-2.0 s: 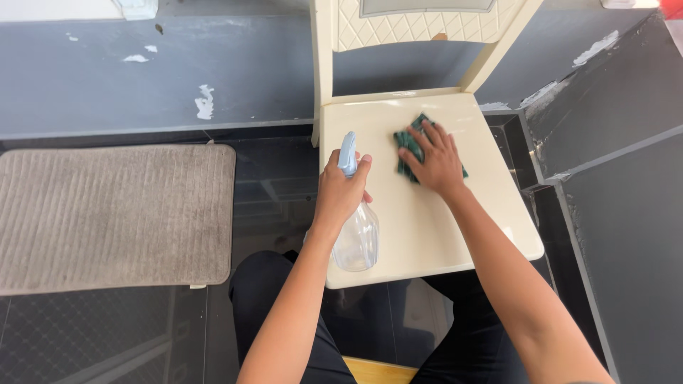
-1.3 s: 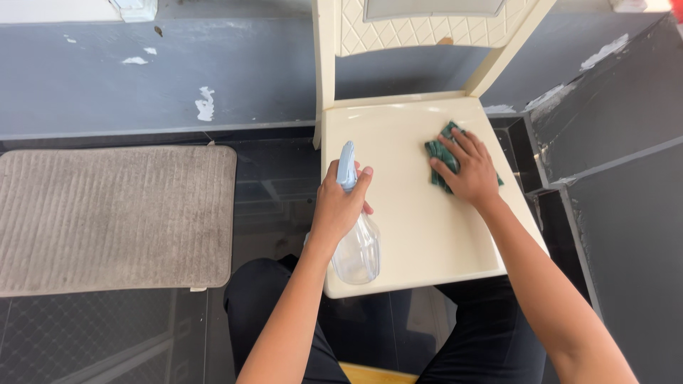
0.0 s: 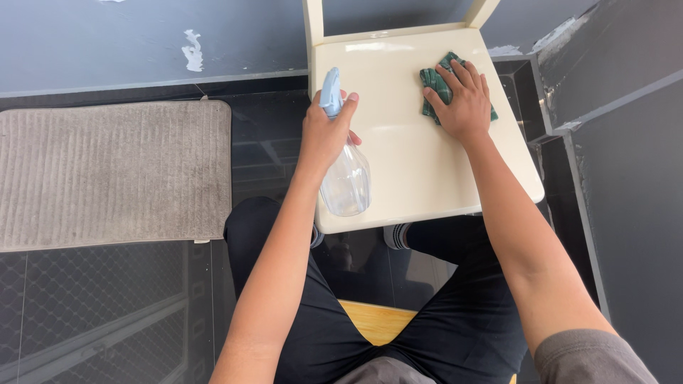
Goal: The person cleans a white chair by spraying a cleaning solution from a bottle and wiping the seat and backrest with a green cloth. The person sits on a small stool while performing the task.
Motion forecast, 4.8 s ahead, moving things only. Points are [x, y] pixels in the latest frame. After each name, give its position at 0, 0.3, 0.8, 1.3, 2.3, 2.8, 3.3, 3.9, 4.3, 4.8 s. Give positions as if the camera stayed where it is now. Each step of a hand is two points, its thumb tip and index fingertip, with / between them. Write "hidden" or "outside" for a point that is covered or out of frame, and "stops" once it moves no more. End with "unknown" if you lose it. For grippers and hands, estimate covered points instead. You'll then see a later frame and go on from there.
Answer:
green plaid cloth: [452, 91] [452, 90] [450, 90] [450, 90] [452, 86] [453, 87] [454, 87] [450, 90] [434, 119] [437, 115]
left hand: [356, 94]/[345, 95] [355, 94]/[345, 97] [363, 95]/[351, 97] [373, 98]/[359, 99] [375, 95]/[361, 97] [377, 94]/[362, 96] [377, 94]/[362, 96] [375, 86]/[363, 89] [373, 86]/[363, 94] [381, 92]/[370, 100]
right hand: [425, 91]/[438, 68] [425, 89]/[437, 67] [423, 90]/[436, 68] [424, 90]/[436, 68] [426, 87]/[439, 66] [427, 87]/[439, 66] [427, 87]/[440, 66] [424, 90]/[438, 67] [409, 129]/[414, 99] [412, 119]/[423, 92]

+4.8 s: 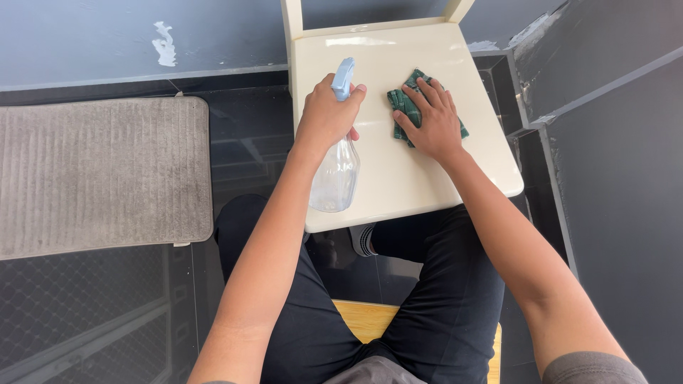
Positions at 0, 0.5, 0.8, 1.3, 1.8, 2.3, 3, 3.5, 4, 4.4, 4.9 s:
clear spray bottle with blue trigger: [337, 153] [334, 153] [333, 158] [321, 165] [305, 166] [306, 163] [313, 156] [329, 149] [329, 151] [323, 154] [321, 157]
green plaid cloth: [422, 110] [422, 107] [420, 89] [416, 66] [428, 97] [349, 112] [383, 86] [387, 93] [385, 91] [358, 103] [431, 108]
left hand: [364, 86]/[354, 95] [362, 88]/[352, 97] [360, 93]/[351, 108] [342, 93]/[334, 106] [331, 91]/[323, 108] [333, 88]/[326, 96] [337, 84]/[325, 98] [354, 77]/[342, 90] [358, 82]/[346, 95] [350, 85]/[339, 97] [352, 88]/[338, 100]
right hand: [396, 114]/[406, 87] [397, 110]/[408, 85] [393, 87]/[409, 63] [393, 52]/[406, 37] [407, 106]/[408, 79] [330, 122]/[325, 93] [357, 91]/[367, 62] [360, 95]/[371, 68] [360, 94]/[369, 66] [332, 120]/[335, 85] [404, 114]/[409, 89]

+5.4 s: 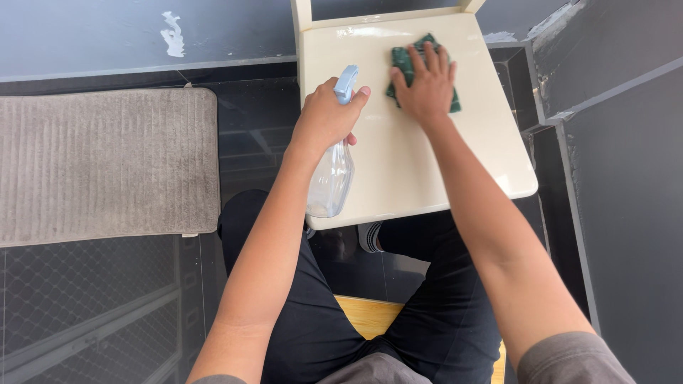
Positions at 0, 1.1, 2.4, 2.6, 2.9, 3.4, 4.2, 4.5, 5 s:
clear spray bottle with blue trigger: [333, 157] [333, 157] [331, 156] [324, 156] [319, 157] [302, 161] [314, 159] [325, 148] [333, 149]
green plaid cloth: [422, 76] [398, 95] [398, 94] [416, 78] [412, 55] [448, 62] [435, 64] [350, 78] [413, 84]
left hand: [368, 89]/[353, 102] [367, 89]/[352, 97] [365, 87]/[351, 96] [356, 86]/[341, 98] [347, 85]/[335, 100] [327, 87]/[319, 100] [341, 87]/[333, 105] [349, 77]/[342, 89] [357, 76]/[349, 87]
right hand: [392, 73]/[408, 47] [370, 101]/[378, 72] [372, 100]/[379, 72] [392, 78]/[402, 52] [386, 45]/[404, 25] [416, 66]/[425, 40] [401, 62]/[415, 39] [331, 90]/[331, 61] [387, 89]/[396, 62]

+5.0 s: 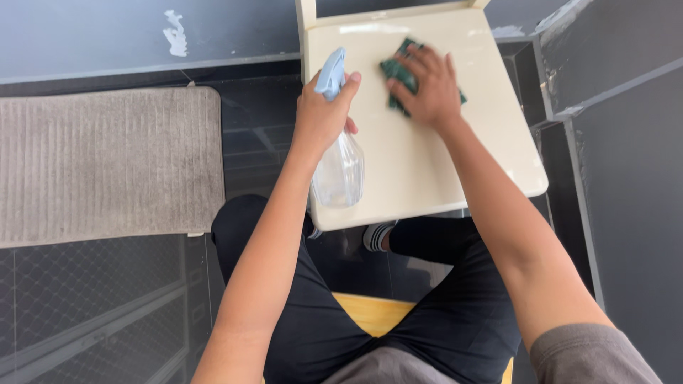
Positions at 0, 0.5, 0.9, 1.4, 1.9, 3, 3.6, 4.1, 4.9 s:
clear spray bottle with blue trigger: [336, 146] [340, 144] [344, 146] [345, 150] [332, 133] [339, 145] [330, 141] [333, 137] [316, 149]
green plaid cloth: [416, 79] [395, 111] [393, 91] [388, 95] [388, 95] [387, 92] [376, 64] [439, 55] [403, 62]
left hand: [360, 73]/[351, 83] [369, 76]/[360, 84] [372, 75]/[364, 82] [367, 73]/[361, 83] [351, 66]/[346, 76] [364, 73]/[358, 81] [356, 72]/[348, 85] [358, 68]/[352, 84] [334, 80]/[332, 95]
right hand: [390, 84]/[399, 57] [372, 122]/[373, 91] [379, 88]/[380, 70] [347, 228]/[353, 227] [353, 228]/[360, 224] [370, 107]/[373, 74] [360, 78]/[368, 46] [419, 56]/[434, 29] [378, 63]/[391, 40]

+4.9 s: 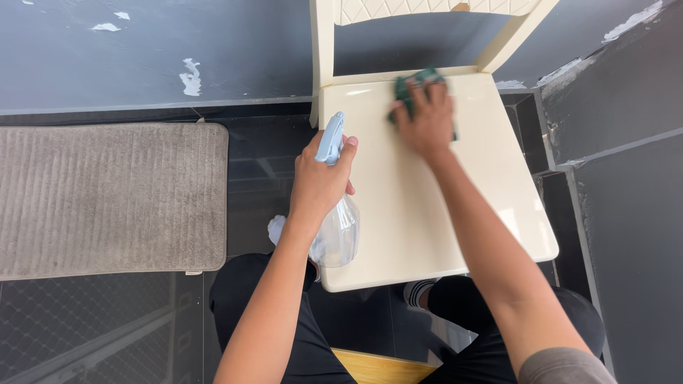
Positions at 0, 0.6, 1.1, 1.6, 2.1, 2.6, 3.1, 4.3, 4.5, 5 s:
clear spray bottle with blue trigger: [333, 206] [367, 242] [379, 250] [375, 251] [337, 208] [335, 198] [337, 198] [427, 211] [422, 215] [422, 216]
green plaid cloth: [422, 106] [509, 150] [500, 146] [489, 104] [396, 162] [448, 130] [495, 163] [492, 218] [523, 189] [492, 190]
left hand: [356, 138]/[352, 149] [412, 182]/[399, 192] [429, 192]/[416, 204] [431, 199]/[415, 209] [374, 145]/[363, 154] [366, 138]/[356, 144] [370, 146]/[352, 138] [470, 176]/[459, 168] [468, 177]/[455, 170] [470, 191]/[451, 167]
right hand: [396, 106]/[411, 84] [489, 136]/[505, 116] [475, 144]/[488, 122] [482, 95]/[492, 81] [376, 183]/[373, 150] [422, 129]/[437, 104] [472, 164]/[477, 142] [473, 226]/[483, 199] [513, 186]/[528, 163] [466, 198]/[478, 171]

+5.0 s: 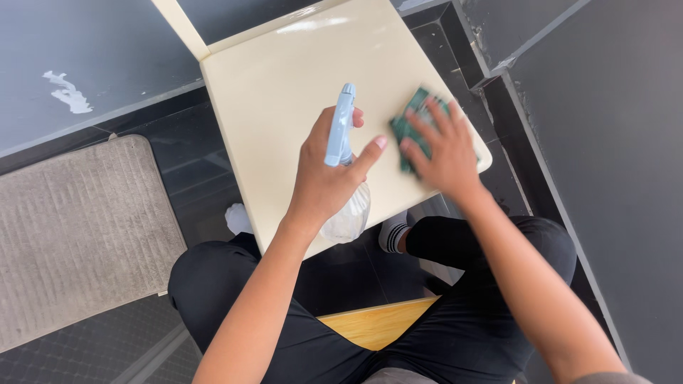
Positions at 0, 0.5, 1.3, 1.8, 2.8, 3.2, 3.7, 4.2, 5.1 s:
clear spray bottle with blue trigger: [344, 183] [353, 190] [244, 191] [200, 232] [222, 216] [272, 192] [309, 176] [310, 182] [306, 183]
green plaid cloth: [426, 131] [410, 159] [283, 126] [345, 116] [318, 158] [432, 141] [381, 182] [430, 105] [364, 124]
left hand: [381, 143]/[361, 122] [393, 160]/[380, 121] [252, 133]/[244, 119] [207, 173]/[205, 157] [239, 159]/[240, 144] [294, 143]/[291, 127] [334, 133]/[328, 118] [337, 141]/[329, 127] [330, 161]/[306, 118]
right hand: [401, 147]/[407, 116] [394, 166]/[393, 133] [263, 159]/[251, 125] [320, 132]/[318, 101] [303, 178]/[297, 150] [408, 154]/[411, 125] [365, 196]/[361, 163] [398, 108]/[415, 76] [340, 147]/[341, 112]

